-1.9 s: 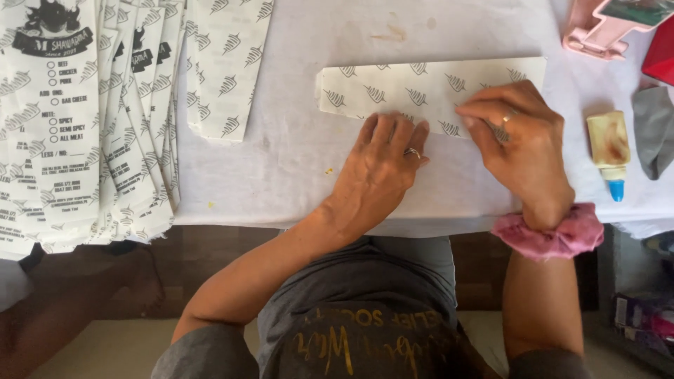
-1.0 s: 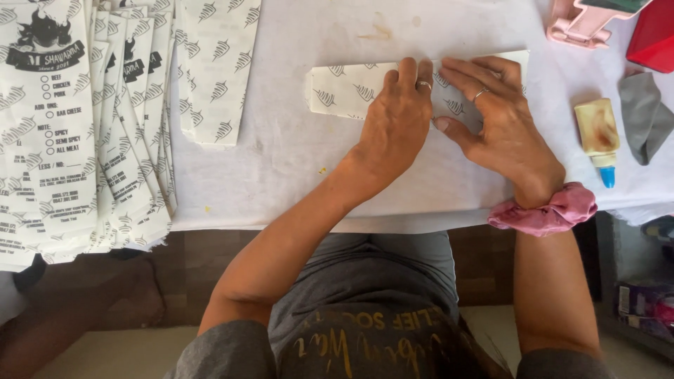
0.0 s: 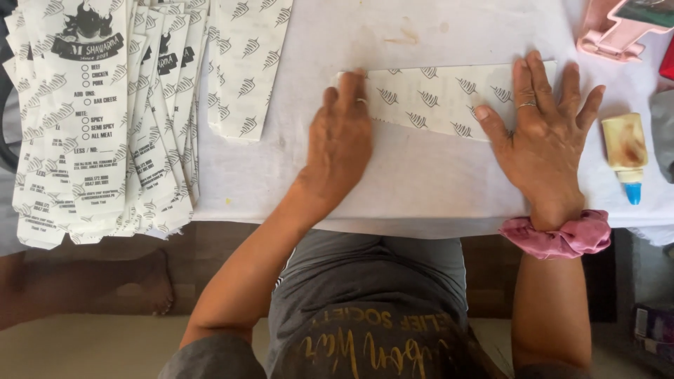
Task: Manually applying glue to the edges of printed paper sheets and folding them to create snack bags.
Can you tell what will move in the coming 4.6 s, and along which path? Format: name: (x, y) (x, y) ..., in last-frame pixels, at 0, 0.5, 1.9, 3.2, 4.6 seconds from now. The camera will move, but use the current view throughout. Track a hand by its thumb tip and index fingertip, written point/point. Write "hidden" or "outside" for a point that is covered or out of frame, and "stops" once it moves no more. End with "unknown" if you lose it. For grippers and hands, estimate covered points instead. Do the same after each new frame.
yellowish glue bottle with blue tip: (627, 154) (627, 154) (645, 153) (531, 121) (393, 116)
left hand: (342, 112)/(356, 84) (357, 107)/(380, 76) (397, 122)/(392, 105) (379, 89)/(366, 98) (378, 68)/(365, 87)
right hand: (478, 112)/(522, 62) (480, 113)/(525, 59) (614, 152)/(643, 147) (508, 118)/(535, 113) (385, 117)/(404, 115)

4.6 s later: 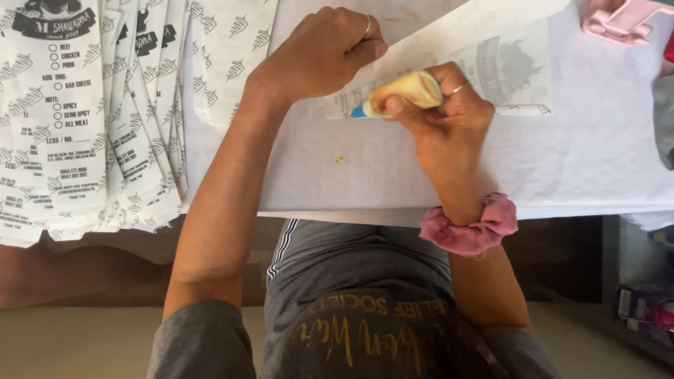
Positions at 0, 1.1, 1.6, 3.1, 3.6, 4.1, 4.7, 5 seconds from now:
yellowish glue bottle with blue tip: (400, 94) (512, 135) (543, 135) hidden hidden (629, 155) (667, 130) (592, 88)
printed paper snack bag: (442, 74) (448, 74) (444, 73) (62, 99) stops
printed paper snack bag: (235, 44) (235, 44) (235, 44) (235, 44) (238, 37) (364, 60) (444, 64) (445, 69)
left hand: (378, 44)/(365, 65) (373, 132)/(399, 111) (377, 142)/(402, 112) (19, 83)/(2, 73) (263, 22)/(234, 8) (341, 96)/(351, 74) (414, 84)/(403, 92) (413, 63)/(415, 68)
right hand: (387, 96)/(408, 94) (516, 132)/(504, 100) (556, 120)/(539, 99) unknown

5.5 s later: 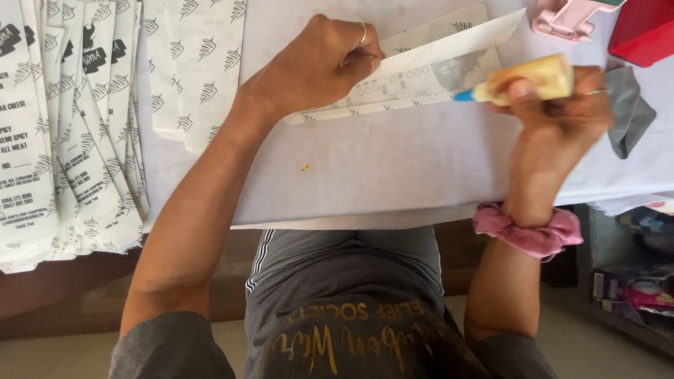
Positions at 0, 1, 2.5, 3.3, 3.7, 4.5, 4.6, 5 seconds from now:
yellowish glue bottle with blue tip: (520, 83) (423, 86) (580, 109) stops
left hand: (367, 60)/(367, 75) (364, 50)/(358, 64) (389, 107)/(392, 76) (404, 153)/(401, 94) (406, 155)/(412, 100) (436, 76)/(435, 68) (420, 71)/(415, 71) (332, 96)/(308, 52)
right hand: (514, 74)/(544, 74) (414, 86)/(438, 82) (409, 139)/(410, 94) (458, 137)/(487, 77) (424, 120)/(412, 86) (449, 48)/(455, 2) (448, 47)/(457, 1) (428, 67)/outside

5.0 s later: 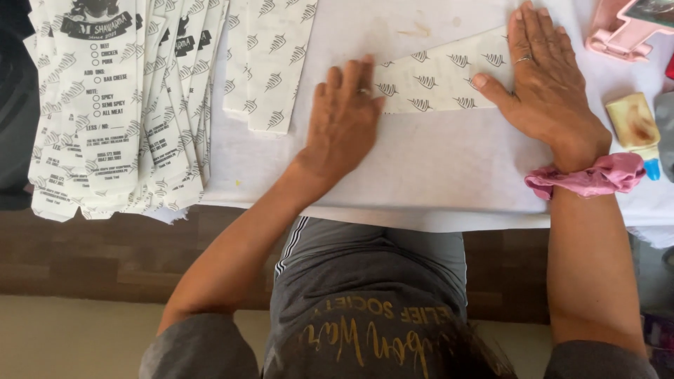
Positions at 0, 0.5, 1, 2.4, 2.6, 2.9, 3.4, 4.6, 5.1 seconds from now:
yellowish glue bottle with blue tip: (635, 128) (635, 128) (635, 128) (635, 128) (635, 128) (636, 130) (659, 87) (617, 66) (447, 73)
printed paper snack bag: (440, 77) (445, 77) (443, 115) (114, 89) stops
printed paper snack bag: (279, 53) (279, 53) (279, 53) (284, 61) (351, 52) (443, 67) (457, 63) (452, 66) (432, 70)
left hand: (383, 97)/(367, 56) (431, 124)/(424, 74) (436, 212)/(422, 126) (323, 48)/(297, 51) (364, 81)/(354, 62) (440, 102)/(436, 83) (440, 81)/(437, 70) (434, 36)/(422, 52) (434, 27)/(423, 37)
right hand: (478, 77)/(518, 12) (420, 137)/(414, 57) (528, 46)/(533, 12) unknown

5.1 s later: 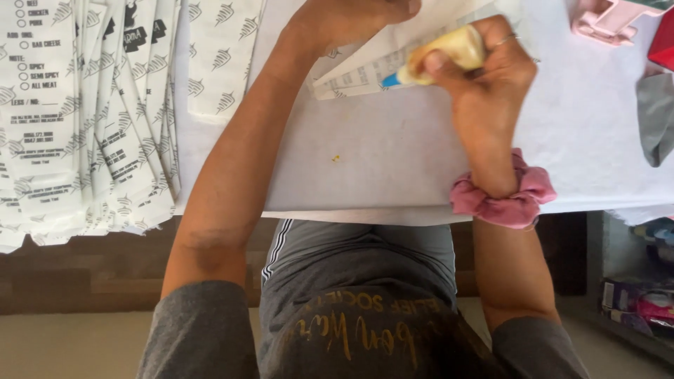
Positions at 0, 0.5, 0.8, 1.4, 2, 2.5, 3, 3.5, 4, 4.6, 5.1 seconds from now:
yellowish glue bottle with blue tip: (439, 58) (465, 49) (621, 85) (624, 79) stops
printed paper snack bag: (416, 53) (418, 52) (431, 49) (423, 50) (425, 51) (429, 50) (426, 48) (421, 46) (412, 49) (428, 95) (137, 82)
left hand: (416, 3)/(403, 15) (421, 18)/(413, 36) (434, 63)/(413, 54) (429, 76)/(435, 58) (443, 120)/(455, 70) (449, 130)/(460, 67) (453, 122)/(455, 67) (436, 46)/(433, 52) (301, 89)/(293, 55) (450, 200)/(454, 98) (100, 21)/(76, 71)
right hand: (422, 49)/(447, 48) (458, 39)/(509, 2) (628, 61)/(644, 27) (468, 118)/(469, 58) (473, 116)/(481, 53) (474, 101)/(472, 36) (480, 26)/outside (482, 21)/outside (483, 22)/outside outside outside

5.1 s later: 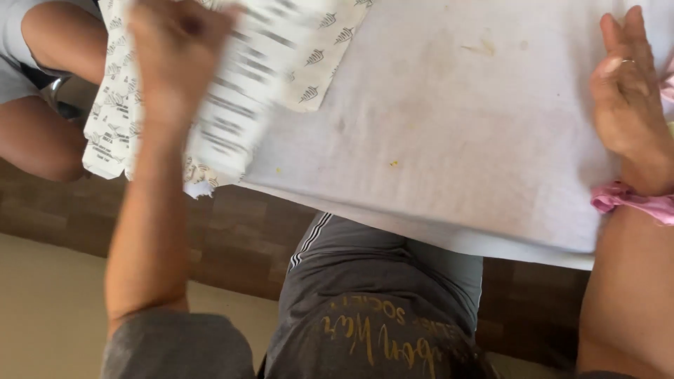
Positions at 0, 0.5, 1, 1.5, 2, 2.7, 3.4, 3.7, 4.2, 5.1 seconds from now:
yellowish glue bottle with blue tip: outside outside outside outside outside (612, 90) outside (610, 93) (452, 72) outside
printed paper snack bag: (247, 68) (182, 54) stops
printed paper snack bag: (326, 47) (326, 47) (381, 50) (511, 79) (516, 79) (522, 81) (525, 78) (512, 79) (508, 75) (522, 77)
left hand: (233, 16)/(207, 51) (332, 23)/(304, 22) (384, 83)/(375, 68) (481, 113)/(492, 84) (477, 95)/(475, 85) (482, 55)/(455, 62) (484, 54)/(456, 61) (486, 45)/(459, 56) (491, 35)/(461, 50) (478, 93)/(461, 110)
right hand: (609, 55)/(612, 21) (601, 60)/(596, 37) (596, 62)/(611, 33) outside outside (553, 99)/(588, 93) (667, 109)/outside (571, 97)/(604, 96) (431, 81)/(453, 72) (570, 117)/(569, 117)

